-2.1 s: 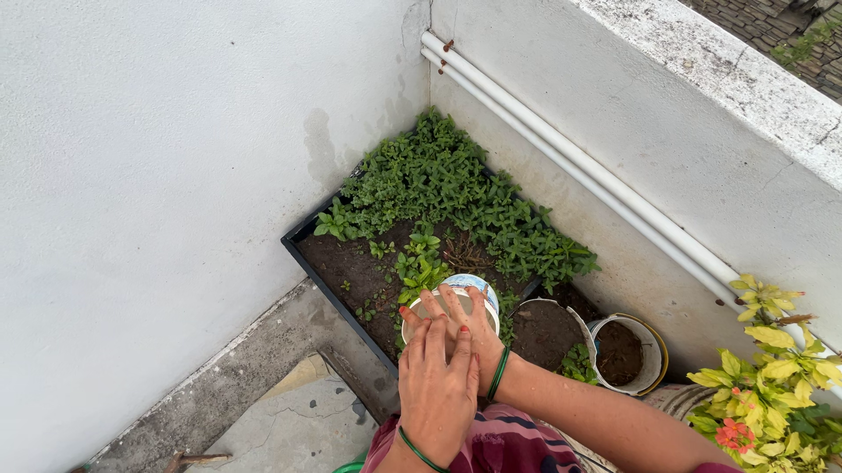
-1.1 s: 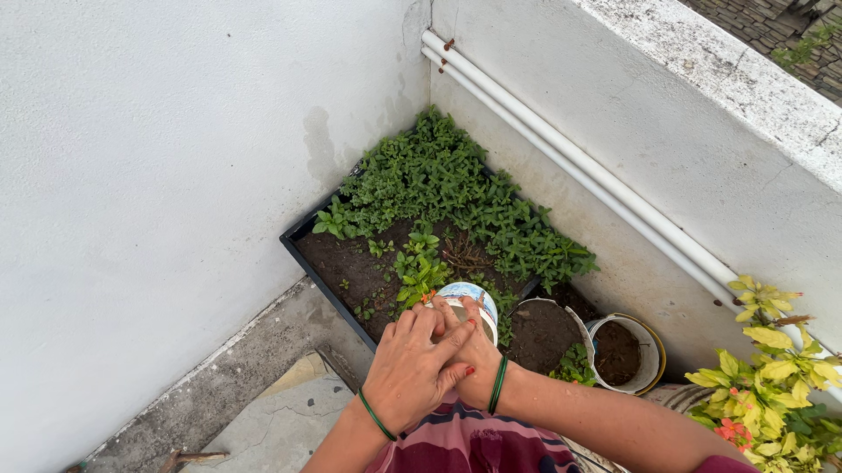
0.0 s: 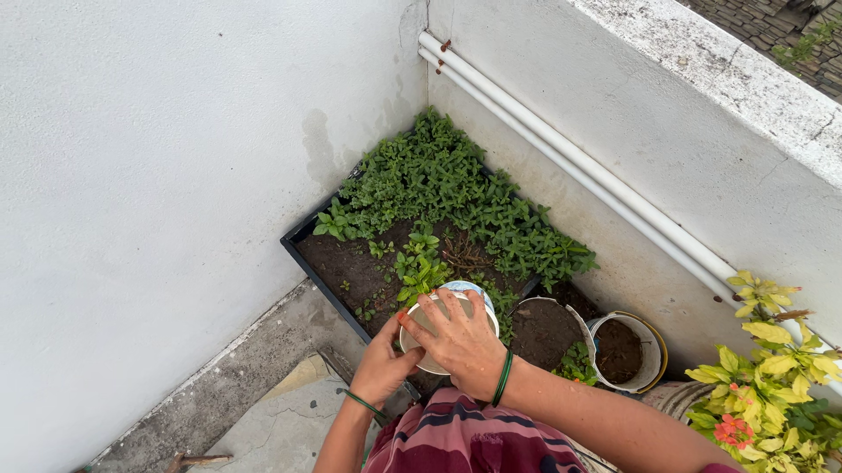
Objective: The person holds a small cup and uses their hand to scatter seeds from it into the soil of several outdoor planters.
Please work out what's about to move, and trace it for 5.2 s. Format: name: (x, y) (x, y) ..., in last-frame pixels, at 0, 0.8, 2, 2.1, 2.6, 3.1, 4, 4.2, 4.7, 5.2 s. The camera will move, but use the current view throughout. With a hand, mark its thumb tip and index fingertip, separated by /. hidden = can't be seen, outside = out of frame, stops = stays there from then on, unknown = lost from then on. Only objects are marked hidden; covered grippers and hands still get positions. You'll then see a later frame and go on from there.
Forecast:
small white plastic cup: (447, 327) (429, 337) (427, 290) (426, 291) (424, 315) (437, 307) (434, 312) (435, 311) stops
left hand: (421, 350)/(414, 312) (424, 328)/(427, 325) (483, 331)/(453, 290) (479, 340)/(442, 295) (428, 327)/(427, 298) (439, 320)/(452, 310) (460, 324)/(469, 314) (462, 328)/(474, 308) (456, 327)/(468, 305) (455, 327)/(462, 312)
right hand: (453, 362)/(406, 313) (451, 372)/(445, 360) (461, 331)/(450, 312) (461, 332)/(453, 319) (452, 347)/(447, 341) (466, 342)/(456, 336) (463, 349)/(452, 343) (467, 347)/(455, 341) (466, 345)/(445, 337) (462, 347)/(446, 336)

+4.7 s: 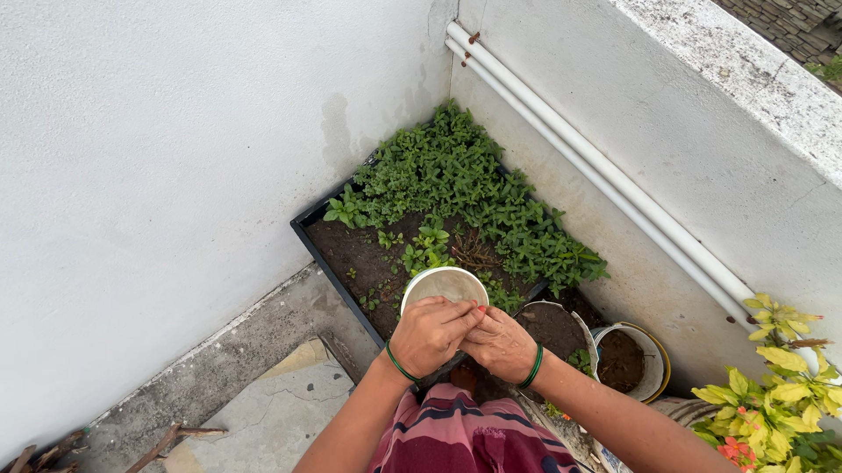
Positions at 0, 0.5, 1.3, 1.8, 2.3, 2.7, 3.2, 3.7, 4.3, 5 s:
small white plastic cup: (445, 304) (443, 302) (442, 303) (442, 308) (454, 323) (456, 329) (454, 338) (451, 343) (436, 336) (434, 344)
left hand: (468, 327)/(482, 306) (467, 327)/(476, 313) (465, 318)/(465, 307) (414, 324)/(400, 292) (423, 339)/(415, 300) (425, 343)/(419, 304) (425, 348)/(423, 312) (421, 349)/(425, 313) (399, 344)/(402, 308) (437, 351)/(433, 341)
right hand: (473, 345)/(453, 335) (470, 348)/(454, 334) (468, 346)/(451, 334) (470, 345)/(460, 335) (453, 360)/(427, 329) (443, 379)/(439, 321) (444, 379)/(437, 303) (457, 384)/(431, 350) (447, 382)/(475, 305) (463, 356)/(466, 316)

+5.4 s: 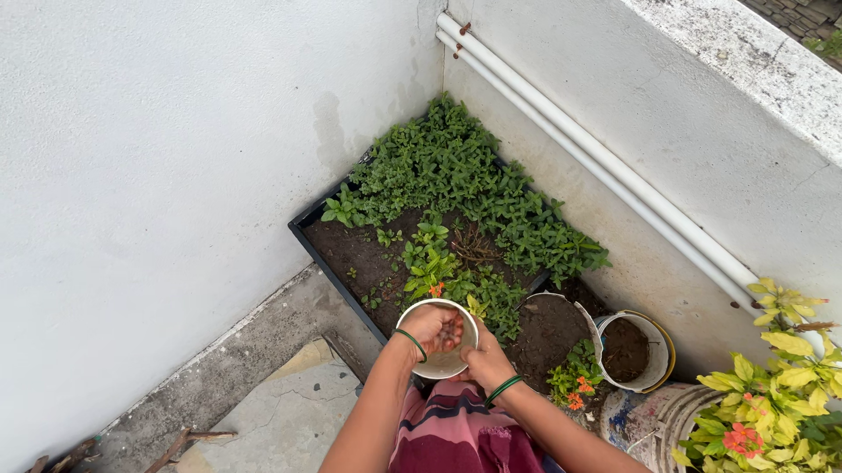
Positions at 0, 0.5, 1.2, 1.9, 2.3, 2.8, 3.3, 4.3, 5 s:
small white plastic cup: (438, 338) (465, 308) (589, 333) (574, 326) (568, 328) (562, 330) (538, 330) (474, 327) (416, 321)
left hand: (456, 313)/(459, 322) (452, 283)/(446, 291) (324, 170)/(324, 169) (444, 236)/(441, 246) (444, 257)/(435, 277) (415, 261)/(411, 256) (429, 279)/(433, 266) (441, 335)/(431, 306) (394, 345)/(380, 320)
right hand: (462, 354)/(458, 314) (483, 332)/(481, 299) (594, 365)/(601, 341) (581, 354)/(587, 334) (576, 358)/(577, 340) (570, 359)/(576, 338) (551, 359)/(555, 333) (447, 314)/(439, 319) (480, 249)/(489, 257)

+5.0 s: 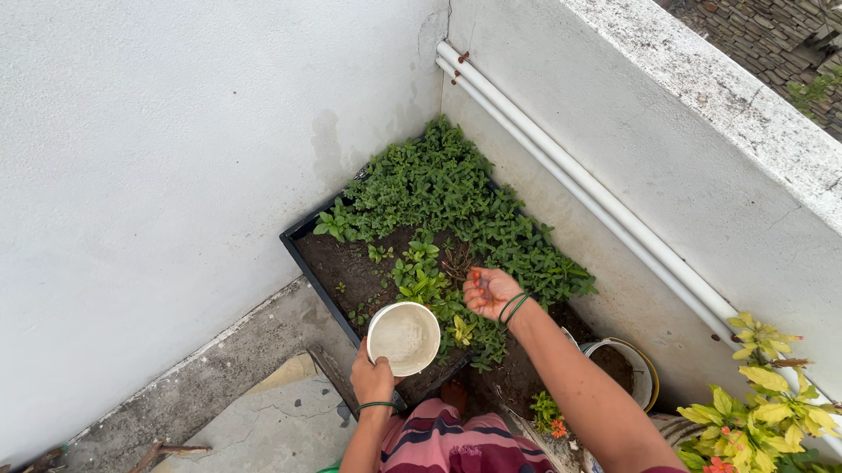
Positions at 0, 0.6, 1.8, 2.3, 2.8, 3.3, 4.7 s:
small white plastic cup: (404, 338) (403, 341) (421, 343) (454, 339) (404, 347) (381, 379) (434, 340)
left hand: (380, 360)/(368, 334) (380, 364)/(369, 338) (394, 363)/(384, 336) (422, 350)/(413, 320) (383, 372)/(373, 346) (360, 406)/(348, 383) (405, 353)/(393, 327)
right hand: (472, 269)/(479, 277) (532, 245)/(536, 254) (496, 240)/(488, 229) (426, 322)/(426, 331) (401, 252)/(407, 263) (500, 95)/(498, 108) (412, 337)/(418, 351)

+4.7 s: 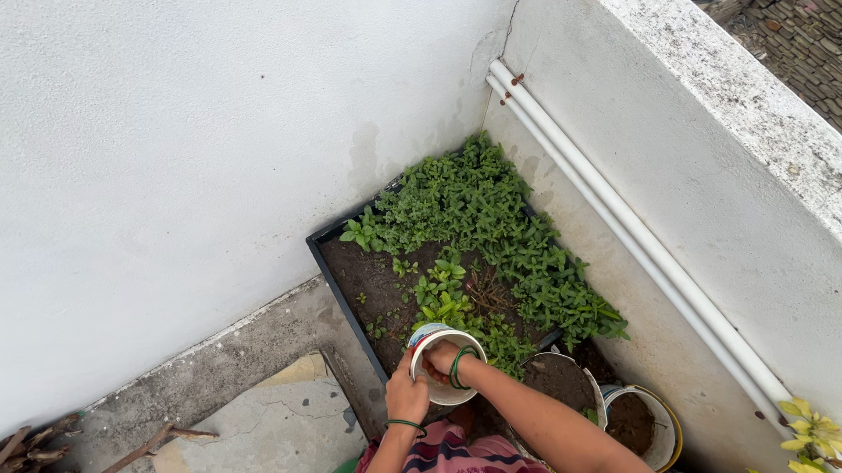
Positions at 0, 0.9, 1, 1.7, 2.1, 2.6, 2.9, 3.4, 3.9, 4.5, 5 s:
small white plastic cup: (447, 365) (387, 383) (389, 381) (395, 388) (417, 376) (432, 376) (402, 381) (392, 380) (405, 381) (446, 371) (351, 380)
left hand: (417, 376)/(406, 347) (364, 407)/(355, 378) (366, 406)/(356, 377) (370, 408)/(357, 379) (391, 394)/(380, 366) (407, 389)/(398, 359) (379, 404)/(370, 376) (367, 405)/(360, 376) (380, 403)/(374, 373) (416, 388)/(407, 353) (333, 407)/(323, 379)
right hand: (423, 356)/(427, 371) (540, 188)/(536, 198) (553, 201)/(546, 212) (488, 149)/(486, 155) (417, 371)/(408, 372) (414, 357)/(424, 367) (455, 254)/(464, 265) (574, 249)/(579, 263) (533, 274)/(524, 272) (414, 360)/(414, 372) (425, 349)/(433, 361)

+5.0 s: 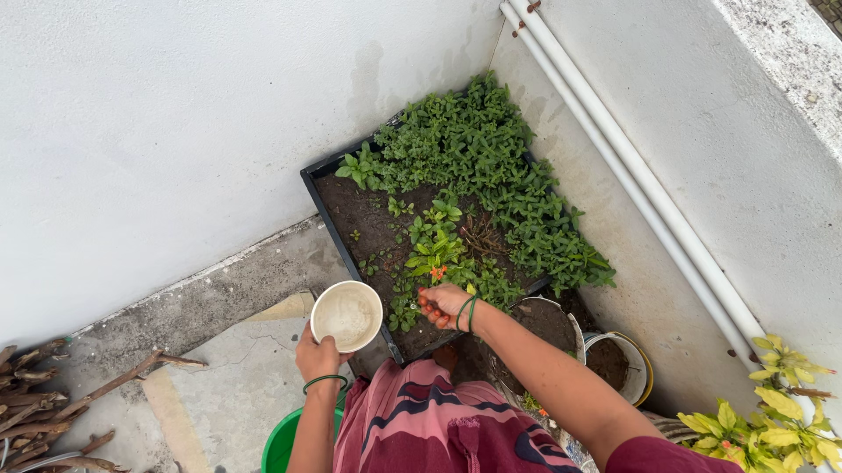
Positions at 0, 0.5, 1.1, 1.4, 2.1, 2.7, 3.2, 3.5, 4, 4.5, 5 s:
small white plastic cup: (346, 317) (330, 331) (351, 323) (364, 322) (418, 318) (419, 299) (459, 309) (448, 315) (410, 304) (454, 318) (465, 319)
left hand: (328, 340)/(318, 314) (314, 359)/(305, 335) (336, 350)/(328, 324) (345, 348)/(337, 321) (388, 315)/(384, 279) (415, 318)/(418, 311) (326, 135)/(329, 142) (374, 184)/(385, 177) (434, 300)/(437, 307) (518, 166)/(524, 177) (418, 49)/(417, 69)
right hand: (420, 292)/(427, 303) (568, 238)/(569, 247) (556, 128)/(561, 162) (479, 174)/(497, 157) (446, 318)/(440, 299) (440, 310)/(443, 294) (474, 330)/(480, 316) (466, 332)/(473, 320) (438, 321)/(449, 297) (475, 340)/(481, 324) (483, 341)/(492, 325)

